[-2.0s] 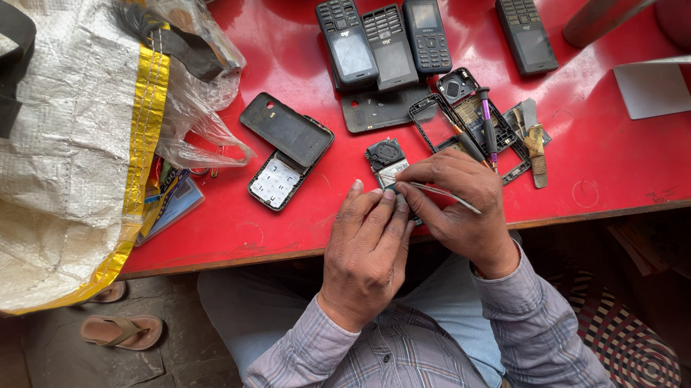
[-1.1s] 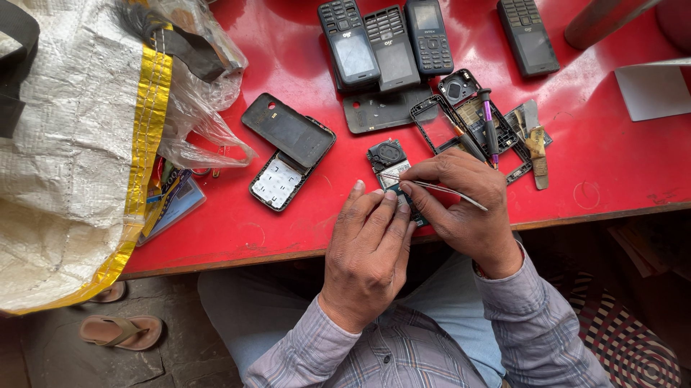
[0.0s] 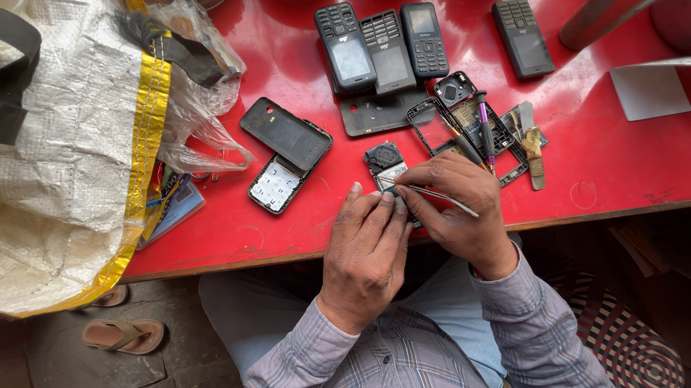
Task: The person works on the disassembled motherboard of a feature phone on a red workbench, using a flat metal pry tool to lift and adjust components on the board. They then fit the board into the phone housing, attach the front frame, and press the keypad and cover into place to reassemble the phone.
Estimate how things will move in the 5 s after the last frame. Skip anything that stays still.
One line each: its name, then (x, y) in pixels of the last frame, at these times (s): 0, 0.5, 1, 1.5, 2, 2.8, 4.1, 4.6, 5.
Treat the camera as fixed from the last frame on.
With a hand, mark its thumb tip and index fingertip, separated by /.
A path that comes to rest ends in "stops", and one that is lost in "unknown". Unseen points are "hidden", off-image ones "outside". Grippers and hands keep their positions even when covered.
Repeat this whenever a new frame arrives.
feature phone motherboard: (391, 182) (390, 183) (390, 183) (390, 183) (391, 183) (397, 188) (392, 200) stops
metal tweezers: (435, 193) (434, 192) (435, 191) (434, 193) (437, 192) (456, 175) (461, 170) (437, 157) (436, 158)
left hand: (406, 227)/(402, 201) (406, 228)/(402, 202) (407, 229)/(403, 201) (406, 229)/(402, 201) (408, 228)/(402, 202) (428, 229)/(399, 210) (392, 221)/(387, 193) stops
right hand: (400, 189)/(403, 178) (401, 190)/(403, 177) (401, 189)/(403, 176) (399, 191)/(401, 178) (402, 186)/(405, 175) (425, 162)/(431, 154) (425, 177)/(424, 165) (418, 165)/(417, 164) (414, 168)/(415, 165)

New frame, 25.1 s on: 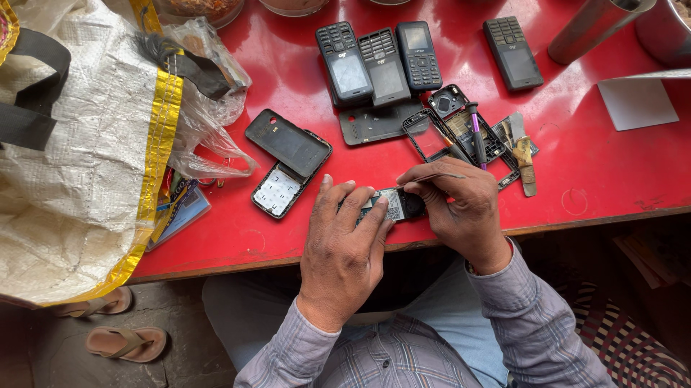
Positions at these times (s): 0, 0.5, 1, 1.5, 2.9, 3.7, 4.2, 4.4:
feature phone motherboard: (389, 206) (389, 207) (389, 206) (389, 206) (373, 206) (364, 205) stops
metal tweezers: (430, 176) (429, 177) (429, 177) (430, 179) (501, 166) (514, 157) stops
left hand: (389, 223)/(384, 199) (389, 223)/(384, 199) (389, 224)/(384, 200) (390, 223)/(383, 199) (385, 220)/(360, 181) (369, 236)/(326, 212) (364, 231)/(327, 195) (364, 232)/(332, 192)
right hand: (409, 181)/(407, 176) (409, 180)/(406, 176) (410, 181)/(407, 176) (408, 182)/(408, 179) (468, 171)/(469, 159) (497, 169)/(496, 159) stops

